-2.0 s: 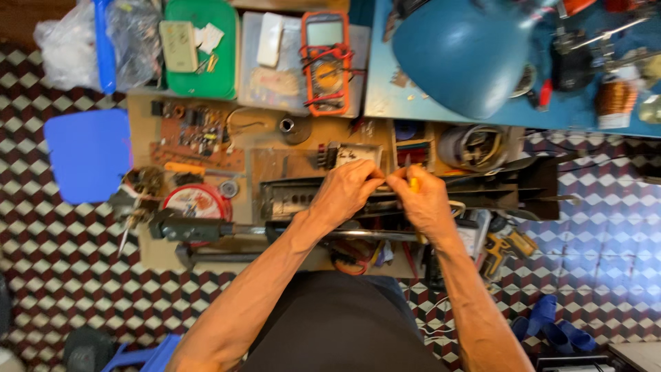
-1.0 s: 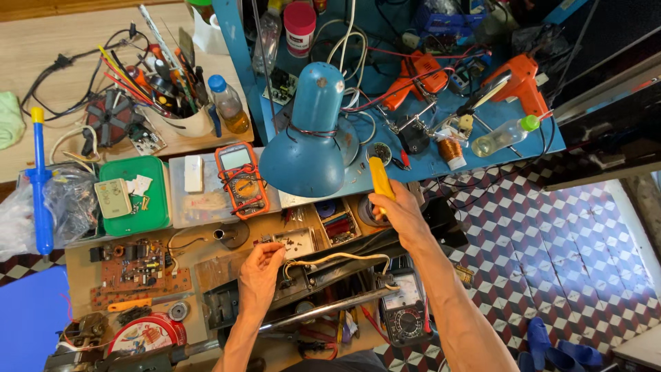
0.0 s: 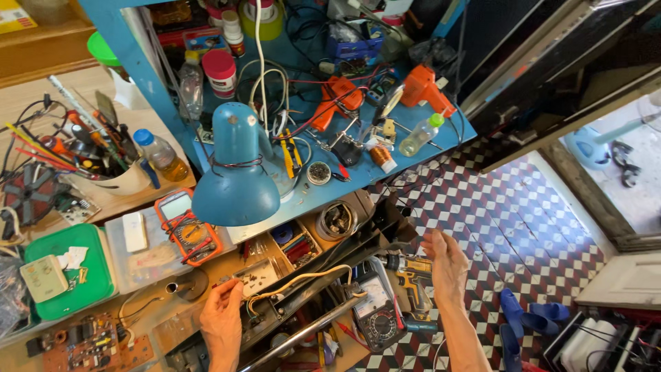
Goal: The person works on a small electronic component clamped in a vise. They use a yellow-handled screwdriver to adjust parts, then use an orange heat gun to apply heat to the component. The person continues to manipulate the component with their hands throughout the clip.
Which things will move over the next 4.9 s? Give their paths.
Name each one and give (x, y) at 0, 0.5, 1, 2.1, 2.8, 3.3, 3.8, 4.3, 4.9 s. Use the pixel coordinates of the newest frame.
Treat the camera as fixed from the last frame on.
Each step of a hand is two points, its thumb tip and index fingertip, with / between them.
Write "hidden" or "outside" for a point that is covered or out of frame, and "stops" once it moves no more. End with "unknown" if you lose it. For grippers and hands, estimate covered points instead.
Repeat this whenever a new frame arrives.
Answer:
orange soldering gun: (422, 88) (422, 88) (426, 93) (382, 190) (381, 192) (384, 207) (367, 215) (367, 218) (372, 220)
cream power cord with wire ends: (302, 276) (293, 290) (298, 306) (318, 277) stops
left hand: (238, 288)/(237, 283) (226, 290)/(221, 290) (239, 305)/(231, 307) (275, 291)/(271, 285) (272, 287)/(271, 283) stops
right hand: (437, 232)/(431, 228) (455, 132)/(466, 113) (428, 118)/(443, 99) (359, 203)/(366, 185) (359, 206)/(366, 189) (362, 221)/(368, 209) (347, 231)/(351, 226) (347, 231)/(350, 228) (352, 235)/(357, 229)

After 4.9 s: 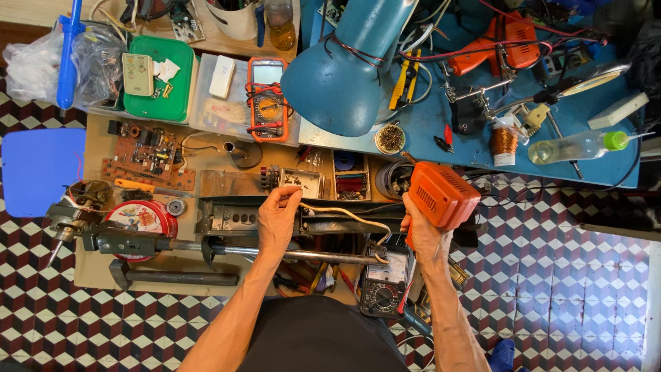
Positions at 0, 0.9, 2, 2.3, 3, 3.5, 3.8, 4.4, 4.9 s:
orange soldering gun: (442, 196) (443, 187) (449, 188) (444, 183) (429, 208) (374, 222) (376, 222) (381, 221) (375, 223)
cream power cord with wire ends: (346, 213) (345, 212) (344, 213) (346, 213) (345, 213) (325, 209) stops
right hand: (406, 198)/(414, 197) (407, 186)/(414, 188) (409, 187)/(413, 183) (406, 185)/(413, 183) (389, 213)/(393, 202) (342, 244)/(347, 223) (352, 245)/(344, 232) (365, 244)/(349, 230) (348, 246)/(344, 229)

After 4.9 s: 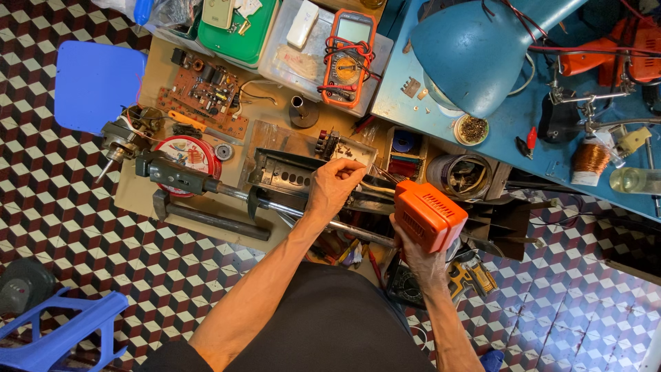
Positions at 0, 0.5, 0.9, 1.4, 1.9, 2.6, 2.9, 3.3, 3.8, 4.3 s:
orange soldering gun: (429, 215) (428, 216) (430, 216) (428, 217) (430, 218) (430, 217) (431, 216) (444, 220) (516, 193) (511, 192)
cream power cord with wire ends: (380, 189) (379, 190) (380, 190) (380, 190) (382, 190) (382, 190) (382, 190) (392, 194) (402, 200) (400, 200)
right hand: (394, 232)/(395, 214) (395, 232)/(396, 214) (398, 232)/(395, 216) (404, 236)/(393, 222) (400, 232)/(395, 218) (399, 233)/(395, 217) (402, 235)/(393, 221) (408, 223)/(415, 214) (473, 184)/(477, 179) (469, 182)/(472, 179)

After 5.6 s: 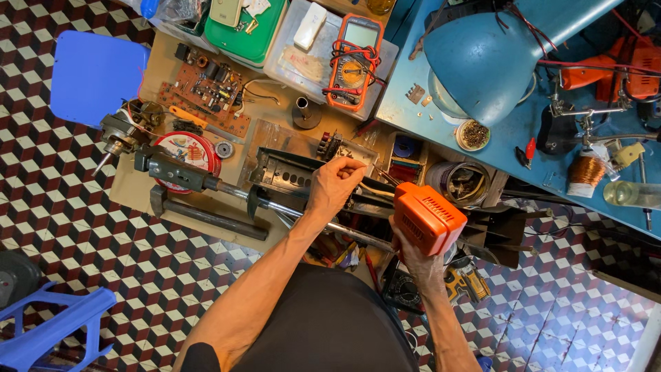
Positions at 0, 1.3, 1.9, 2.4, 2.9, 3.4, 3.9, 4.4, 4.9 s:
orange soldering gun: (428, 219) (428, 218) (431, 217) (429, 218) (429, 218) (443, 223) (439, 223) (438, 224) (518, 253)
cream power cord with wire ends: (380, 192) (381, 192) (381, 192) (380, 192) (381, 192) (388, 194) (383, 186) (381, 192) (407, 198)
left hand: (363, 171)/(363, 168) (365, 171)/(364, 169) (365, 170)/(364, 168) (365, 170)/(363, 168) (363, 171)/(362, 169) (355, 166)/(355, 165) (337, 171)/(338, 170) (334, 164)/(335, 162) (343, 165)/(341, 162)
right hand: (395, 231)/(389, 218) (399, 235)/(391, 218) (402, 234)/(391, 214) (392, 232)/(392, 214) (393, 232)/(389, 216) (407, 230)/(413, 224) (397, 226)/(399, 230) (395, 229)/(396, 227) (499, 258)/(531, 262)

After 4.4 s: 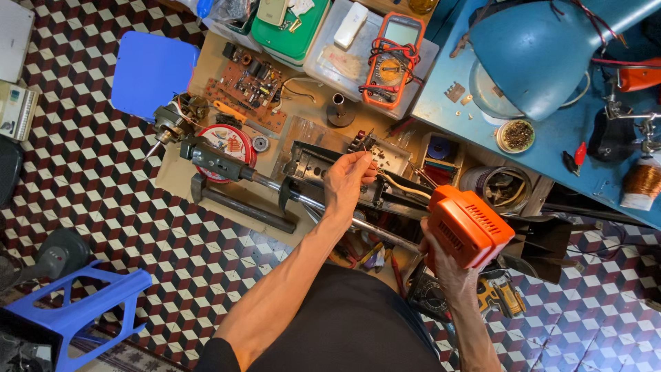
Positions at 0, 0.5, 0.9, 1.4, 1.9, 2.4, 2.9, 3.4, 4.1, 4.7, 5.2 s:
orange soldering gun: (469, 227) (558, 267) outside outside hidden hidden hidden hidden hidden hidden hidden
cream power cord with wire ends: (411, 190) (439, 199) (432, 203) (418, 205) (445, 199) (446, 193) (449, 207) (452, 204) (448, 205) (449, 205) (446, 201)
push-button switch assembly: (360, 143) (360, 143) (360, 143) (360, 143) (360, 143) (372, 136) (374, 145) (347, 160) (344, 158) (343, 161) (350, 155)
left hand: (367, 157)/(367, 156) (375, 159)/(374, 156) (372, 161)/(368, 159) (370, 161)/(364, 158) (384, 163)/(380, 160) (370, 145)/(367, 129) (373, 133)/(379, 120) (362, 145)/(354, 136) (361, 146)/(352, 136) (363, 142)/(356, 142) (365, 133)/(360, 145)
right hand: (422, 228)/(424, 226) (535, 270)/(572, 279) outside outside unknown

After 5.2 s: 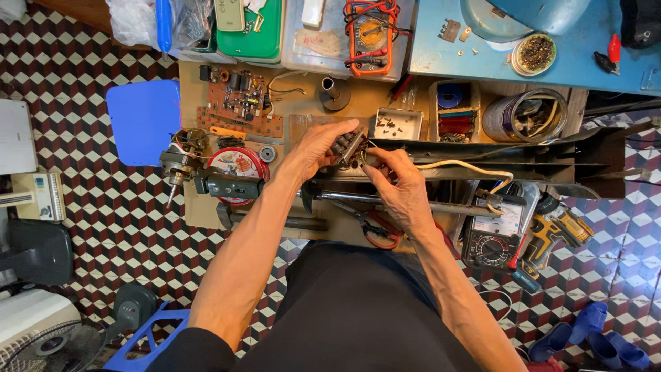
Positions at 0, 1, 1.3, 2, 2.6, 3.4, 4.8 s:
push-button switch assembly: (349, 147) (370, 134) (371, 137) (371, 133) (375, 130) (384, 137) (398, 138)
left hand: (352, 124)/(353, 135) (367, 113)/(370, 123) (369, 113)/(372, 126) (377, 136)/(367, 111) (381, 138)/(373, 108) (399, 140)/(387, 102) (394, 152)/(401, 105)
right hand: (365, 170)/(367, 151) (382, 132)/(378, 133) (391, 127)/(387, 128) (386, 133)/(382, 133) (390, 130)/(387, 125) (402, 132)/(397, 127) (413, 134)/(407, 132)

